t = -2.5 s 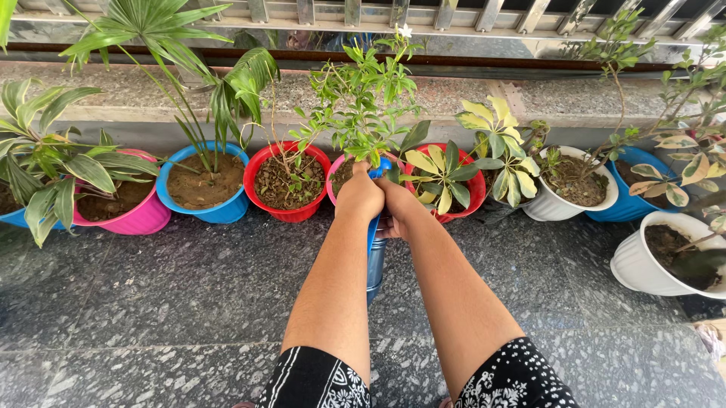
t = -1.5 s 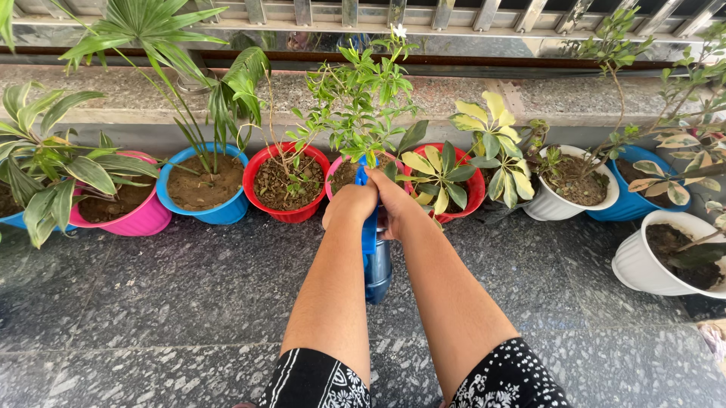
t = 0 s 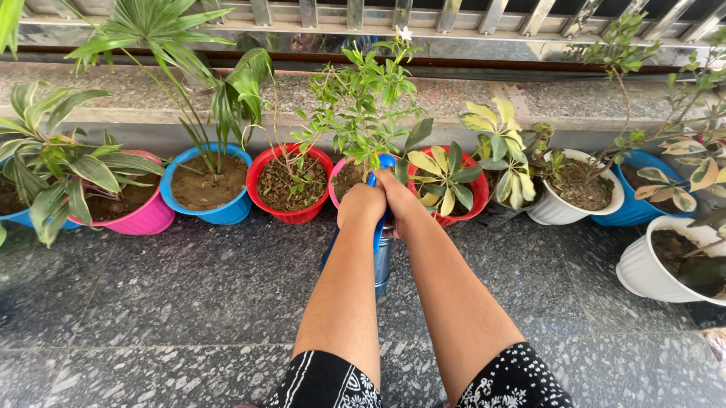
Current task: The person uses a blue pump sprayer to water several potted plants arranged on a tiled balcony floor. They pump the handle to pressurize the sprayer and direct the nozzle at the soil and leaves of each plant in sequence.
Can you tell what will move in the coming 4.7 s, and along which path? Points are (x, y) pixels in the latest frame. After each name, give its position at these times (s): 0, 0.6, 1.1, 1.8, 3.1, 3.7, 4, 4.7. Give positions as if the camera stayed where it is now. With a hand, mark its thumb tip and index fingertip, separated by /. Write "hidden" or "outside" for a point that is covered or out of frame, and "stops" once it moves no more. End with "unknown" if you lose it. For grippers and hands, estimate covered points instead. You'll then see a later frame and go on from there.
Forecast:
left hand: (377, 178)/(369, 197) (386, 178)/(375, 196) (385, 190)/(380, 197) (383, 187)/(379, 195) (381, 181)/(371, 195) (391, 173)/(377, 191) (394, 170)/(382, 193) (384, 174)/(375, 196)
right hand: (376, 171)/(367, 193) (383, 168)/(373, 193) (386, 177)/(378, 196) (385, 174)/(376, 194) (379, 169)/(370, 193) (386, 160)/(378, 190) (392, 165)/(392, 194) (378, 169)/(385, 196)

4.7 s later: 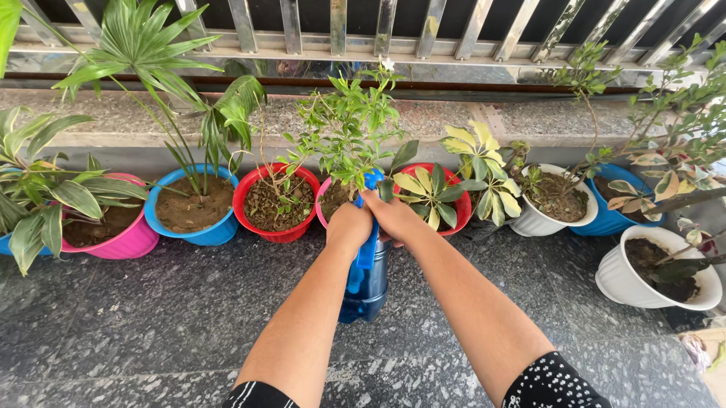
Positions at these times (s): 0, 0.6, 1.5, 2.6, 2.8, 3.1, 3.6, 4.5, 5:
left hand: (369, 197)/(362, 218) (366, 203)/(357, 227) (360, 204)/(355, 220) (364, 199)/(355, 218) (361, 192)/(356, 220) (357, 208)/(353, 215) (361, 196)/(351, 217) (356, 204)/(354, 219) (362, 198)/(356, 221)
right hand: (363, 193)/(372, 218) (358, 190)/(367, 225) (358, 195)/(362, 219) (365, 189)/(360, 220) (360, 189)/(353, 222) (357, 197)/(356, 222) (354, 191)/(353, 224) (353, 191)/(353, 223) (363, 188)/(359, 221)

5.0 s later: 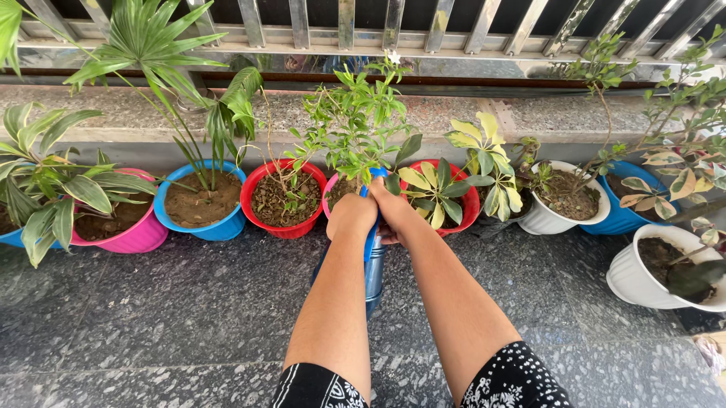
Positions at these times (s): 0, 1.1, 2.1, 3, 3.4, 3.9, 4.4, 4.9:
left hand: (372, 190)/(365, 213) (368, 197)/(365, 215) (376, 195)/(366, 212) (373, 203)/(368, 213) (374, 191)/(361, 209) (371, 191)/(357, 212) (360, 203)/(357, 211) (378, 193)/(366, 210)
right hand: (373, 180)/(368, 213) (363, 184)/(363, 215) (371, 189)/(370, 214) (370, 194)/(368, 217) (371, 185)/(366, 213) (368, 184)/(364, 216) (361, 193)/(357, 216) (375, 183)/(371, 215)

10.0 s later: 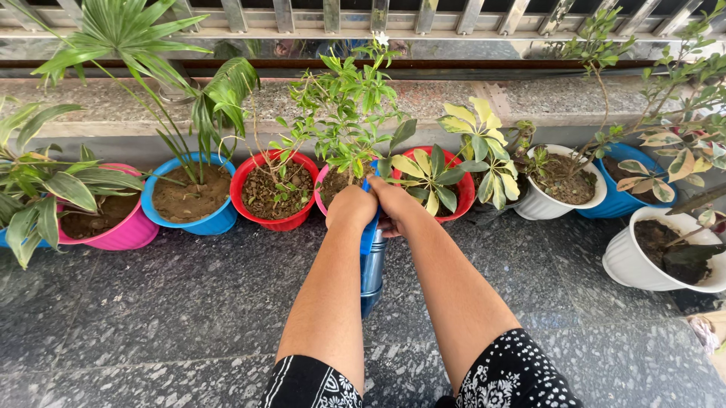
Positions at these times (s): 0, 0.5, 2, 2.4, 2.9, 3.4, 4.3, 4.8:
blue pump sprayer: (370, 245) (363, 243) (353, 242) (357, 245) (362, 245) (358, 252) (362, 264) (361, 264)
left hand: (371, 190)/(362, 200) (360, 194)/(354, 201) (347, 194)/(343, 200) (361, 184)/(350, 204) (363, 193)/(357, 202) (353, 175)/(338, 200) (394, 188)/(393, 179) (384, 209)/(386, 200)
right hand: (368, 175)/(365, 203) (362, 179)/(357, 207) (349, 175)/(346, 205) (354, 171)/(352, 207) (359, 179)/(358, 206) (361, 198)/(355, 222) (361, 240)/(363, 248) (360, 243)/(364, 246)

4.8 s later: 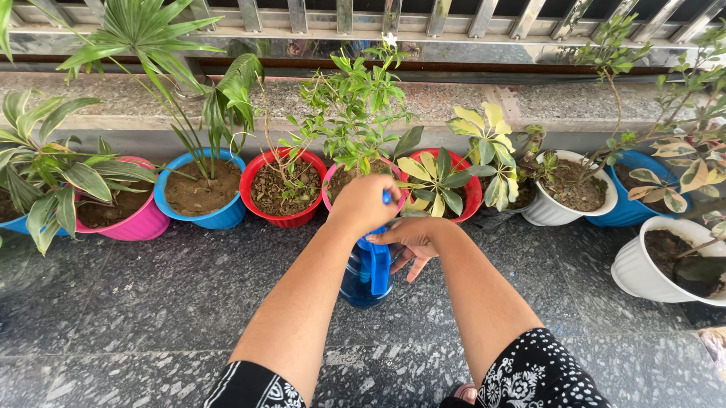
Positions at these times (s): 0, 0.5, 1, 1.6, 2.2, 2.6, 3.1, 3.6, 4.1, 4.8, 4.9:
left hand: (393, 206)/(396, 197) (395, 188)/(406, 165) (396, 175)/(408, 154) (376, 221)/(393, 203) (404, 169)/(413, 144) (374, 229)/(384, 209) (412, 163)/(418, 150) (379, 229)/(390, 210) (419, 165)/(427, 138) (407, 178)/(415, 163) (413, 156)/(419, 137)

